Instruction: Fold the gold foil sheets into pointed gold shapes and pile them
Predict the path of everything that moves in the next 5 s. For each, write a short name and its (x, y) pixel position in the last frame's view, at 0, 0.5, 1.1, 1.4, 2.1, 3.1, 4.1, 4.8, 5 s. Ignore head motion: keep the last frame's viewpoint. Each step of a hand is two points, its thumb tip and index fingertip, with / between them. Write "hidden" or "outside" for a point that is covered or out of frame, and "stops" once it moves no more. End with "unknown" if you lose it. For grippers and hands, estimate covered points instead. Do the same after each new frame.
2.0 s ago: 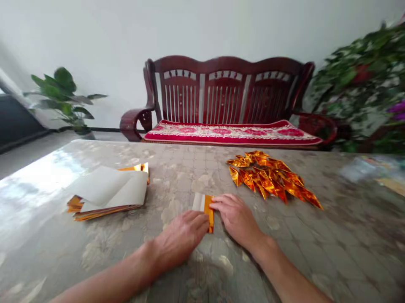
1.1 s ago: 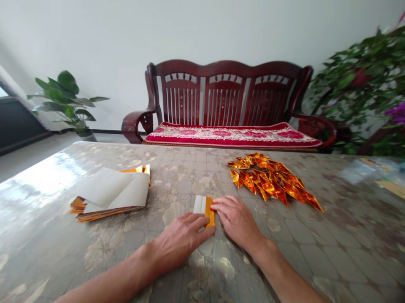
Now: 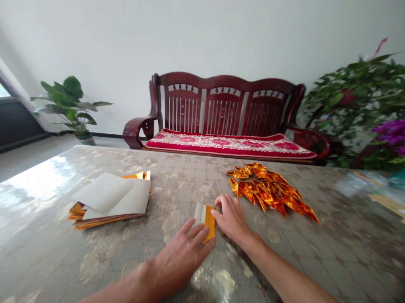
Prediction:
gold foil sheet with white backing: (204, 221) (205, 221) (204, 224) (205, 220) (202, 216) stops
left hand: (207, 254)/(215, 245) (208, 254)/(214, 246) (202, 257)/(205, 258) (205, 254)/(210, 248) (190, 228)/(204, 235) (197, 224)/(198, 231) (178, 220)/(189, 216) (189, 221)/(193, 210) (188, 220)/(193, 210)
right hand: (216, 210)/(217, 207) (209, 207)/(214, 201) (208, 206)/(214, 201) (209, 212)/(213, 201) (207, 231)/(202, 228) (204, 228)/(203, 227) (203, 224)/(200, 225) (201, 220)/(204, 225) (201, 219)/(204, 224)

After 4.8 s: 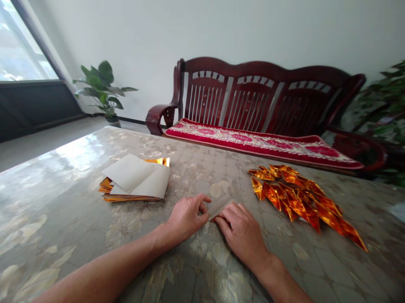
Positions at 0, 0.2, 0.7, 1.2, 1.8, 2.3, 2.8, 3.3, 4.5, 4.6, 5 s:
left hand: (205, 214)/(210, 204) (205, 214)/(210, 204) (205, 214)/(210, 204) (205, 218)/(211, 203) (205, 215)/(211, 202) (204, 216)/(211, 202) (204, 216)/(210, 201) (213, 228)/(214, 224) (204, 230)/(206, 230) (207, 230)/(208, 229) (221, 236)/(228, 235)
right hand: (218, 216)/(221, 221) (218, 215)/(221, 220) (219, 214)/(220, 219) (219, 213)/(221, 219) (221, 214)/(223, 219) (221, 213)/(224, 218) (223, 214)/(223, 217) (221, 214)/(223, 217) (228, 216)/(227, 211) (229, 215)/(227, 211) (234, 217)/(230, 212)

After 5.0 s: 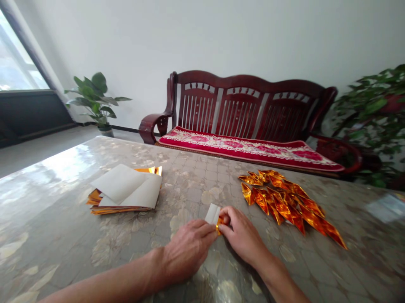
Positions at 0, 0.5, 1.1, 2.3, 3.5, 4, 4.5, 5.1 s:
gold foil sheet with white backing: (214, 219) (216, 219) (219, 225) (216, 228) stops
left hand: (211, 244)/(219, 242) (216, 244)/(219, 243) (220, 251)/(223, 248) (220, 246)/(224, 240) stops
right hand: (224, 223)/(221, 219) (225, 214)/(225, 211) (225, 213)/(223, 207) (220, 213)/(218, 216) (218, 214)/(216, 218) (221, 218)/(216, 221) (226, 218)/(217, 215) (226, 218)/(219, 221)

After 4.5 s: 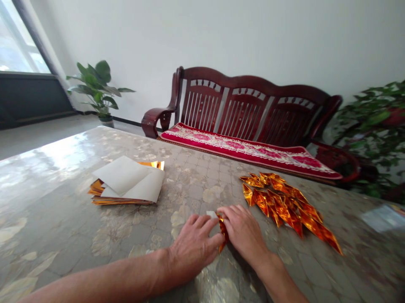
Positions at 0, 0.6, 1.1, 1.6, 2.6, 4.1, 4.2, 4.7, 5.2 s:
right hand: (226, 217)/(218, 214) (226, 217)/(220, 219) (224, 219)/(221, 217) (224, 220)/(217, 220) (222, 221)/(216, 225) (235, 226)/(221, 212) (231, 224)/(219, 211) (223, 224)/(216, 214) (224, 225)/(214, 214)

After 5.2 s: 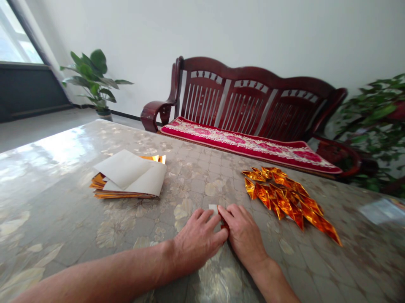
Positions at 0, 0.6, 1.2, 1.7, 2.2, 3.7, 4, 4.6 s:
right hand: (227, 218)/(217, 208) (227, 218)/(217, 207) (247, 222)/(228, 211) (242, 219)/(226, 217) (239, 218)/(225, 220) (228, 211)/(227, 212) stops

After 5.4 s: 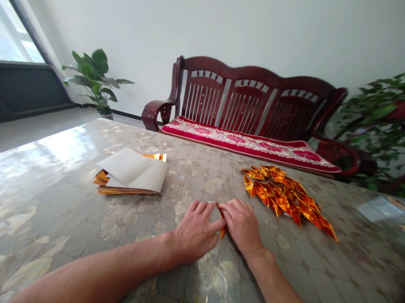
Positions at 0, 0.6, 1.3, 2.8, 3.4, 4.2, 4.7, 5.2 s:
left hand: (216, 233)/(225, 221) (217, 233)/(225, 221) (216, 231)/(225, 220) (218, 234)/(223, 226) (218, 235)/(222, 231) (216, 232)/(220, 228) (221, 229)/(217, 228) (219, 226)/(221, 222)
right hand: (224, 208)/(219, 208) (223, 209)/(218, 208) (223, 210)/(219, 210) (225, 215)/(220, 217) (241, 216)/(226, 211) (234, 215)/(226, 220) (235, 221)/(229, 230) (235, 215)/(220, 210)

